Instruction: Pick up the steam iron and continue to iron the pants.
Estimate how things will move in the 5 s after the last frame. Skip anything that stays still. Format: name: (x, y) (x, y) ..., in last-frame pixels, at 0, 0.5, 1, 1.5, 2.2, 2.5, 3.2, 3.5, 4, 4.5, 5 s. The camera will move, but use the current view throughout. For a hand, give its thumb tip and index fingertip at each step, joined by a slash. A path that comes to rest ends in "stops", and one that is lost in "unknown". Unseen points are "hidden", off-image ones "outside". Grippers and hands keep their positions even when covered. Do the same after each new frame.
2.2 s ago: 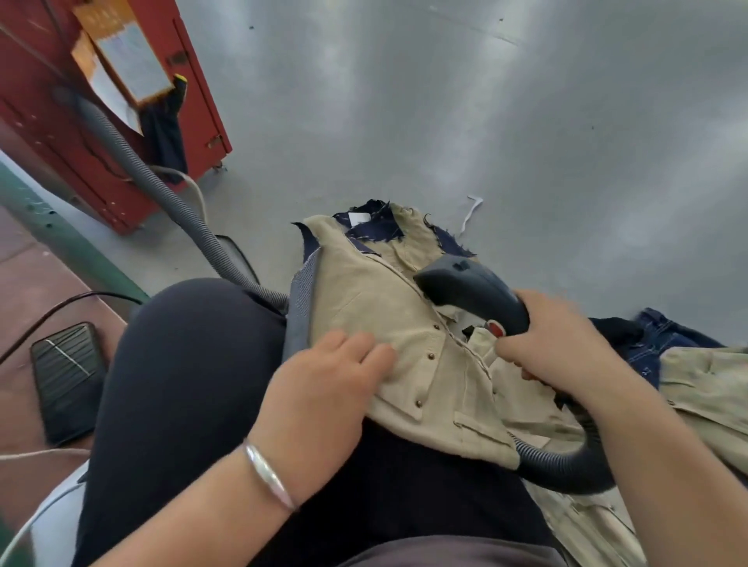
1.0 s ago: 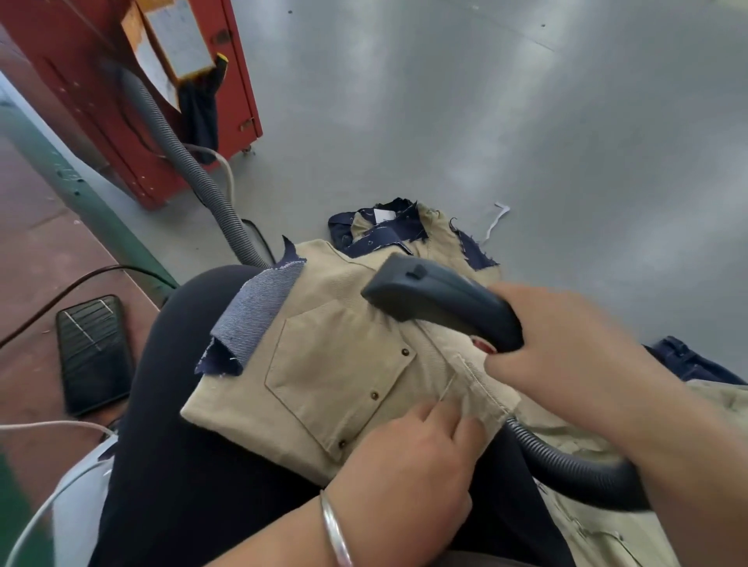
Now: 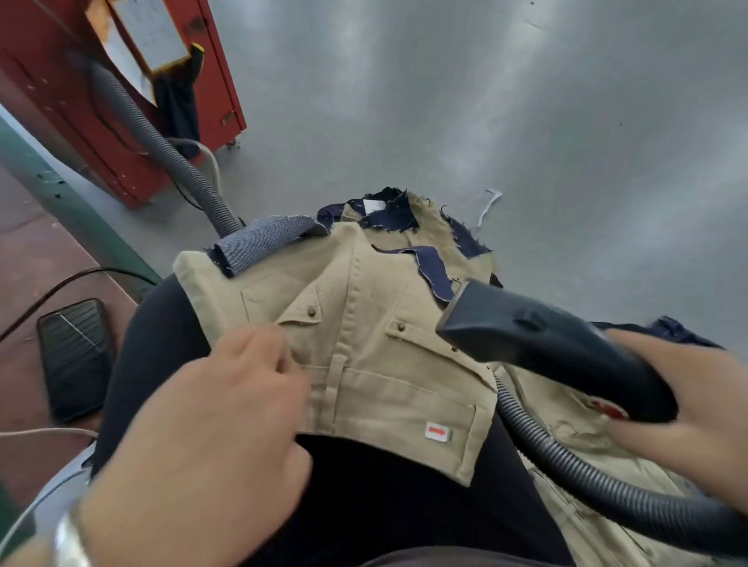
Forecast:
black handheld steam iron with hose: (555, 341) (448, 334) (455, 156) (578, 326) (431, 192) (497, 232) (509, 367) (441, 304) (433, 173) (453, 341) (444, 207)
khaki shorts with navy patches: (348, 333) (339, 344) (341, 342) (354, 302) (355, 304) (345, 294) (377, 307) (378, 319) (389, 315) (386, 330) (461, 381)
left hand: (290, 462)/(307, 422) (426, 467)/(436, 472) (420, 450)/(436, 455) (381, 439)/(391, 387) (380, 433)/(391, 395) (384, 368)/(393, 373) (424, 414)/(432, 422) (416, 431)/(432, 424) (435, 428)/(446, 456) (479, 484)/(485, 512) (457, 426)/(467, 494)
right hand: (604, 436)/(572, 377) (488, 381)/(496, 349) (478, 235)/(484, 220) (615, 442)/(599, 376) (459, 250)/(455, 228) (514, 310)/(519, 285) (576, 452)/(535, 399) (485, 364)/(474, 344) (463, 244)/(462, 221) (497, 403)/(488, 358) (465, 284)/(490, 264)

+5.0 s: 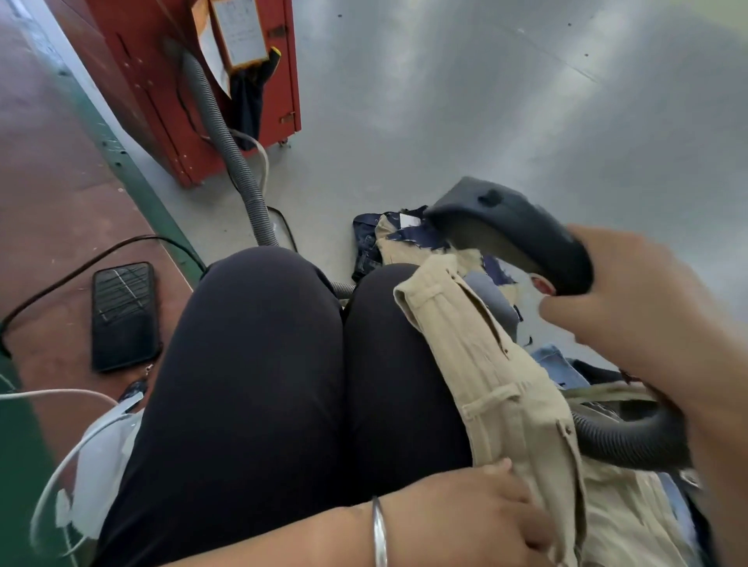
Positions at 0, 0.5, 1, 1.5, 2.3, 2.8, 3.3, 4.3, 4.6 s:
black handheld steam iron with hose: (514, 228) (512, 339) (517, 209) (578, 254) (421, 181) (551, 315) (395, 263) (455, 237) (602, 284)
khaki shorts with navy patches: (503, 392) (497, 397) (499, 382) (471, 389) (418, 346) (422, 361) (413, 376) (420, 366) (430, 352)
left hand: (493, 433)/(498, 498) (501, 483)/(489, 473) (512, 491)/(513, 492) (411, 378)/(402, 376) (494, 500)/(480, 382) (491, 481)/(468, 392) (507, 468)/(498, 358) (487, 506)/(471, 436) (414, 404)/(466, 313)
right hand: (523, 301)/(549, 287) (544, 415)/(540, 378) (533, 277)/(531, 257) (589, 335)/(597, 302) (445, 219)/(445, 202) (605, 392)/(580, 353) (447, 279)/(433, 263) (490, 286)/(486, 267) (612, 366)/(602, 321)

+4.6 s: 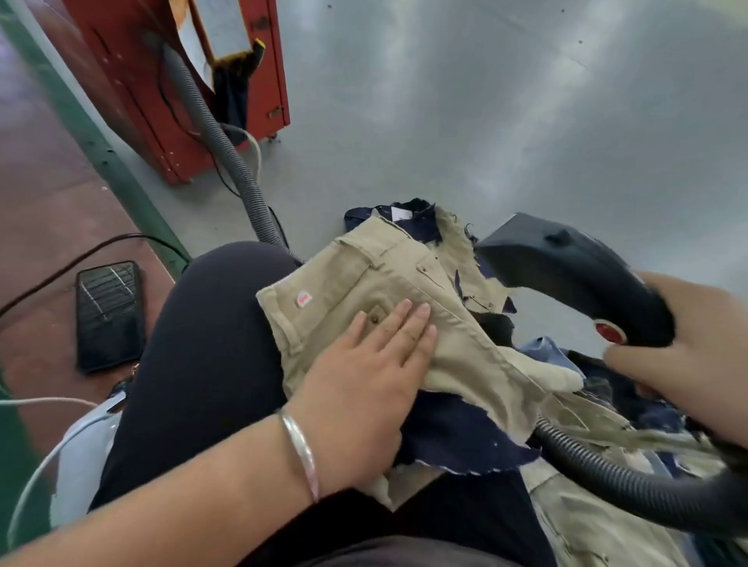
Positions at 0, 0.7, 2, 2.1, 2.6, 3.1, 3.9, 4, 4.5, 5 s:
black handheld steam iron with hose: (579, 271) (476, 315) (491, 303) (478, 252) (699, 199) outside (517, 374) (497, 353) (472, 202) (473, 332)
khaki shorts with navy patches: (409, 345) (387, 345) (376, 308) (378, 310) (479, 317) (450, 366) (372, 365) (370, 365) (378, 366) (371, 367)
left hand: (395, 398)/(445, 305) (453, 479)/(459, 476) (394, 412)/(424, 404) (399, 413)/(428, 405) (407, 260)/(402, 259) (474, 163)/(388, 170) (469, 504)/(458, 468) (472, 501)/(462, 463) (483, 505)/(474, 462) (486, 466)/(494, 462)
right hand: (588, 355)/(580, 309) (505, 381)/(502, 358) (516, 359)/(518, 340) (503, 310)/(504, 287) (706, 308)/(692, 245) outside (550, 430)/(544, 379) (532, 407)/(528, 368) (492, 244)/(492, 239) (507, 380)/(506, 347)

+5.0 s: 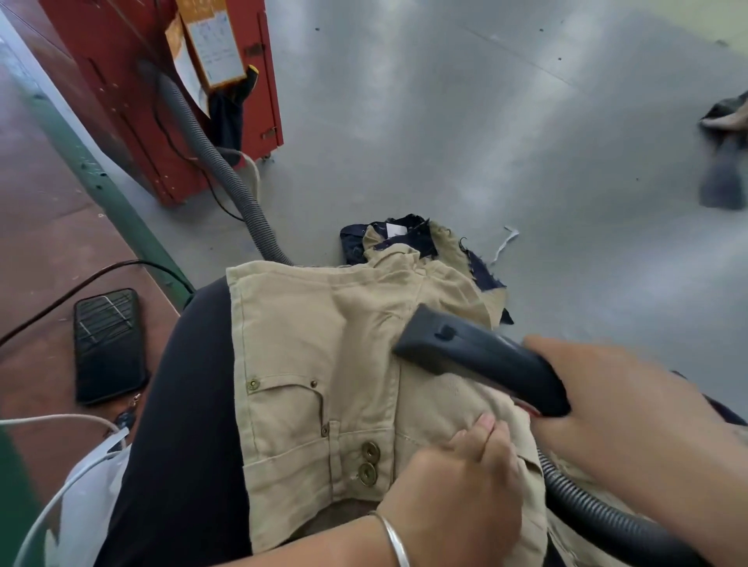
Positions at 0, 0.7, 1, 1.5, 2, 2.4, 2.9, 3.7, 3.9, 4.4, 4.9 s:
black handheld steam iron with hose: (482, 355) (541, 243) (615, 308) (530, 384) (513, 245) (549, 364) (404, 247) (515, 346) (456, 363) (411, 304) (480, 241)
khaki shorts with navy patches: (380, 392) (385, 395) (394, 380) (379, 375) (379, 349) (375, 339) (389, 337) (412, 336) (406, 318) (417, 334) (423, 326)
left hand: (500, 489)/(507, 484) (469, 514)/(461, 537) (522, 470)/(523, 475) (486, 461)/(490, 481) (513, 444)/(522, 415) (439, 449)/(451, 433) (456, 427)/(468, 428) (449, 441)/(467, 441) (469, 447)/(477, 458) (468, 483)/(482, 440) (469, 489)/(491, 447)
right hand: (517, 403)/(515, 370) (556, 312)/(563, 301) (644, 408)/(614, 346) (568, 470)/(545, 414) (531, 308)/(536, 293) (592, 444)/(573, 405) (440, 275)/(433, 264) (570, 428)/(547, 379) (494, 395)/(494, 360) (461, 328)/(451, 312) (517, 298)/(508, 277)

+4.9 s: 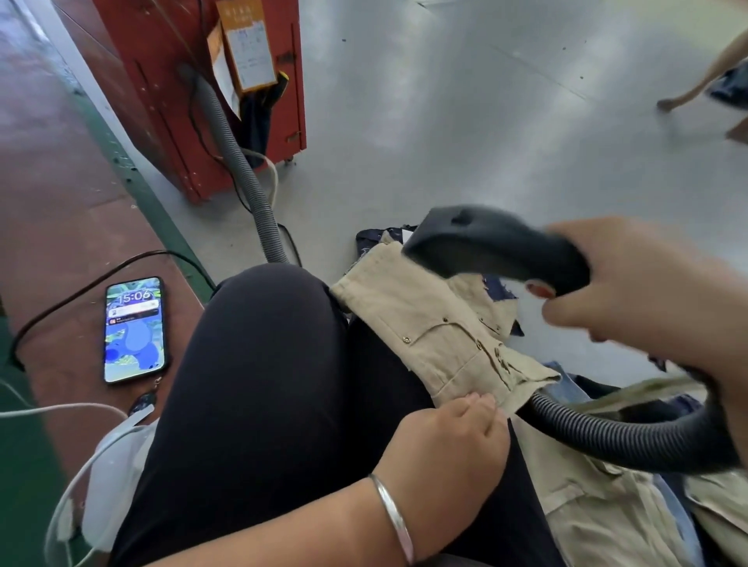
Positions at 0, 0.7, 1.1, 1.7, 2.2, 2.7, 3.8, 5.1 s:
black handheld steam iron with hose: (500, 246) (412, 212) (516, 319) (542, 229) (610, 352) (499, 285) (492, 239) (510, 333)
khaki shorts with navy patches: (438, 327) (431, 327) (441, 352) (429, 336) (406, 366) (406, 362) (405, 370) (406, 381)
left hand: (477, 487)/(500, 447) (471, 469)/(490, 457) (438, 510)/(479, 484) (344, 325)/(375, 325) outside/(453, 489) (448, 432)/(449, 452) (453, 477)/(479, 458) (490, 460)/(495, 467)
right hand: (534, 301)/(526, 280) (433, 240)/(439, 229) (553, 383)/(529, 343) (558, 294)/(558, 274) (632, 443)/(613, 390) (521, 332)/(518, 315) (513, 280)/(508, 271) (553, 400)/(546, 380)

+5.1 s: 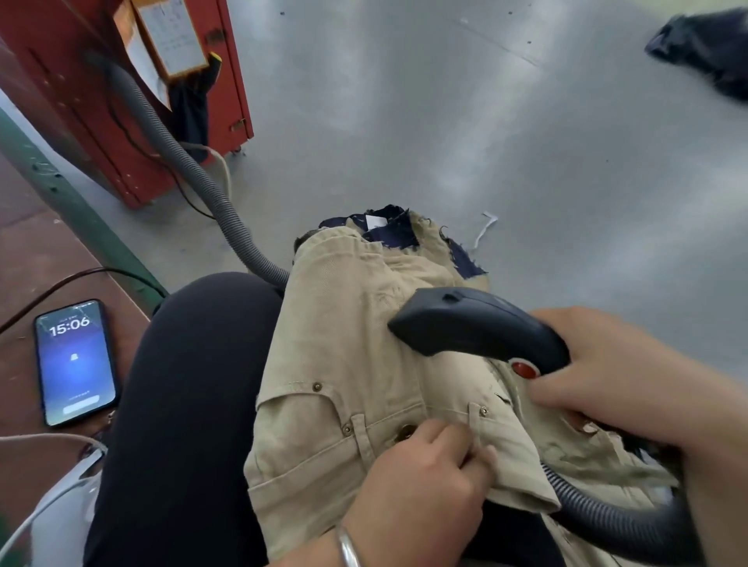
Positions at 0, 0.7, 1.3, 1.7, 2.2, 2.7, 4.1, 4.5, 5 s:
black handheld steam iron with hose: (482, 323) (533, 278) (457, 257) (605, 261) (538, 384) (544, 227) (615, 350) (484, 280) (538, 361)
khaki shorts with navy patches: (380, 386) (382, 381) (382, 365) (376, 403) (367, 403) (378, 395) (382, 353) (375, 358) (378, 318)
left hand: (473, 460)/(479, 463) (468, 478)/(483, 470) (431, 459)/(446, 464) outside/(402, 534) outside/(454, 502) (509, 484)/(449, 435) (481, 459)/(463, 451) (432, 478)/(448, 463) (434, 426)/(447, 412)
right hand: (531, 387)/(522, 368) (528, 368)/(557, 335) (489, 307)/(497, 304) (605, 337)/(622, 332) (557, 442)/(569, 434) (560, 296)/(572, 285) (645, 441)/(616, 386) (500, 331)/(508, 321) (570, 436)/(543, 389)

